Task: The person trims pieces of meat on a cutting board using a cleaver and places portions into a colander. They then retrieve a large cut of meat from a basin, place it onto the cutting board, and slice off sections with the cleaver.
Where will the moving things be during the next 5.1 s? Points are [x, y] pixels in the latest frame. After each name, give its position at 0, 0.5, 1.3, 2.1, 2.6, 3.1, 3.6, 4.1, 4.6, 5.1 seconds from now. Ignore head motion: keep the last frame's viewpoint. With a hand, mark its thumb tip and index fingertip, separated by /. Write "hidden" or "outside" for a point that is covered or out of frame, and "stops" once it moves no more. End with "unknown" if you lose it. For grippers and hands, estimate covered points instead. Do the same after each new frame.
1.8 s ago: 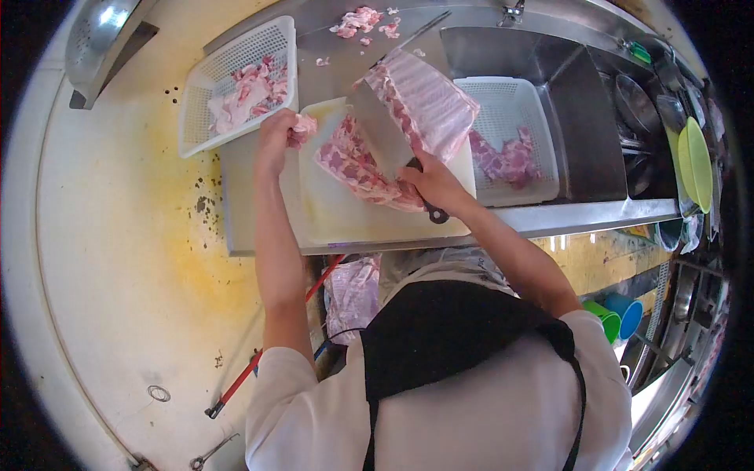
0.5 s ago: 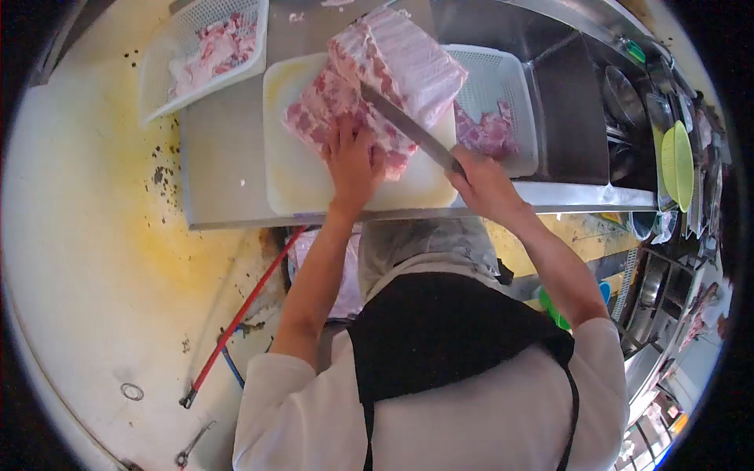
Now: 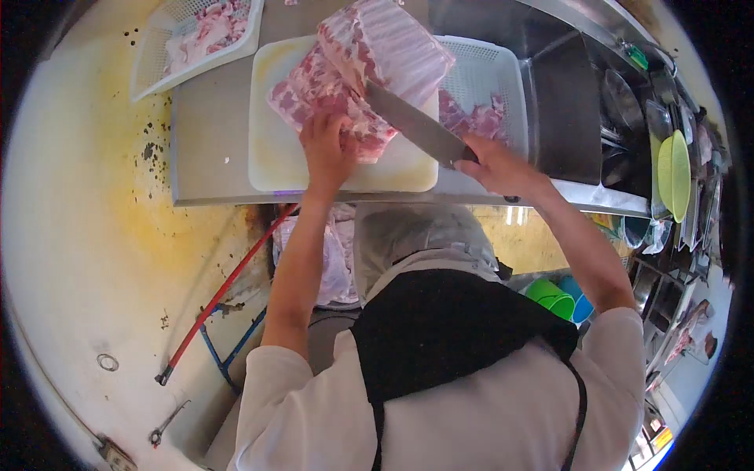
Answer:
cleaver with dark handle: [422, 127] [449, 161] [429, 155] [402, 179] [406, 149] [395, 129] [415, 150] [379, 84] [386, 122] [346, 69]
large slab of pork ribs: [363, 77] [387, 79] [384, 72] [372, 80] [373, 77] [370, 73] [373, 70] [378, 61] [369, 71] [378, 55]
left hand: [350, 137]/[347, 121] [363, 139]/[367, 125] [358, 128]/[343, 120] [336, 139]/[332, 138] [333, 132]/[329, 136] [328, 148]/[326, 150] [328, 140]/[320, 145] [331, 108]/[324, 109] [316, 121]/[316, 118] [308, 131]/[318, 135]
right hand: [456, 160]/[455, 140] [478, 209]/[481, 196] [450, 197]/[448, 178] [416, 215]/[420, 212] [424, 188]/[430, 182] [415, 166]/[417, 158] [442, 183]/[439, 176] [398, 114]/[401, 111] [411, 155]/[409, 151] [357, 91]/[361, 91]

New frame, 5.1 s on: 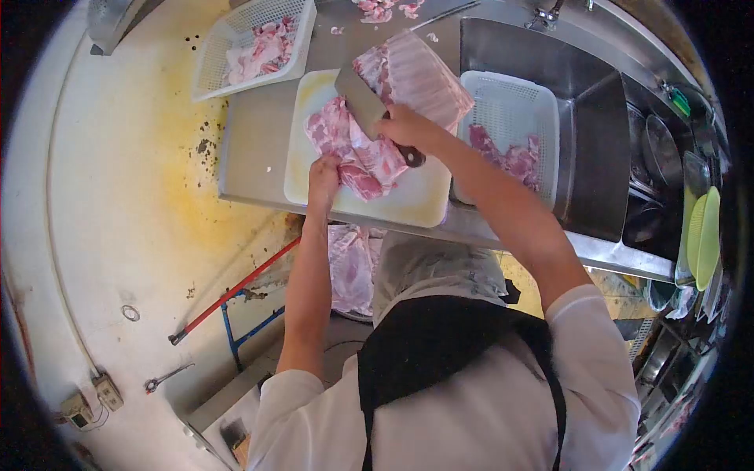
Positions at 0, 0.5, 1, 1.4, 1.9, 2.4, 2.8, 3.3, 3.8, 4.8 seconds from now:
cleaver with dark handle: [369, 107] [393, 185] [390, 188] [398, 228] [380, 214] [370, 197] [374, 150] [359, 164] [356, 177] [363, 195]
large slab of pork ribs: [398, 97] [389, 115] [392, 117] [388, 120] [388, 116] [390, 110] [399, 109] [390, 112] [388, 116] [386, 124]
left hand: [335, 157]/[344, 162] [325, 154]/[333, 156] [350, 182]/[350, 173] [327, 190]/[331, 179] [315, 191]/[320, 184] [312, 184]/[309, 179] [329, 122]/[323, 117] [307, 133]/[312, 138] [286, 139]/[295, 148] [276, 155]/[283, 157]
right hand: [376, 129]/[382, 127] [413, 210]/[421, 206] [405, 221]/[412, 201] [419, 260]/[424, 245] [392, 246]/[397, 240] [379, 224]/[382, 219] [384, 184]/[391, 182] [369, 196]/[379, 188] [369, 205]/[378, 202] [387, 227]/[394, 211]

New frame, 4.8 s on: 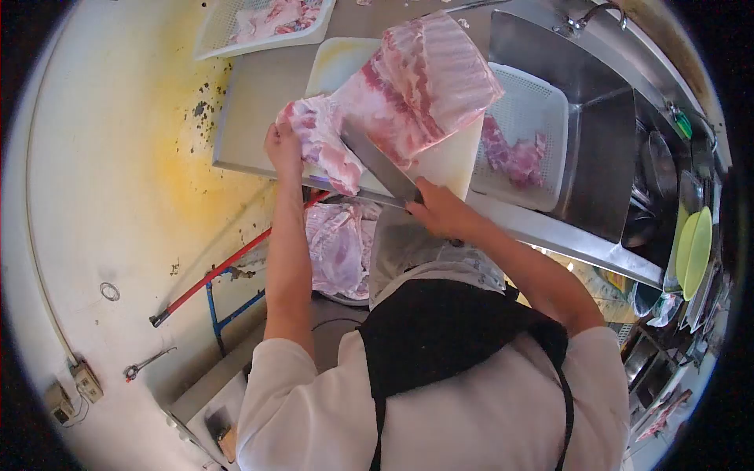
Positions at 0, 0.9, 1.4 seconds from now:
cleaver with dark handle: [385, 170] [354, 131] [362, 144]
left hand: [286, 119]/[293, 123] [316, 122]/[312, 126] [305, 131]/[306, 133]
right hand: [410, 205]/[416, 190] [379, 162]/[383, 143] [395, 182]/[396, 159]

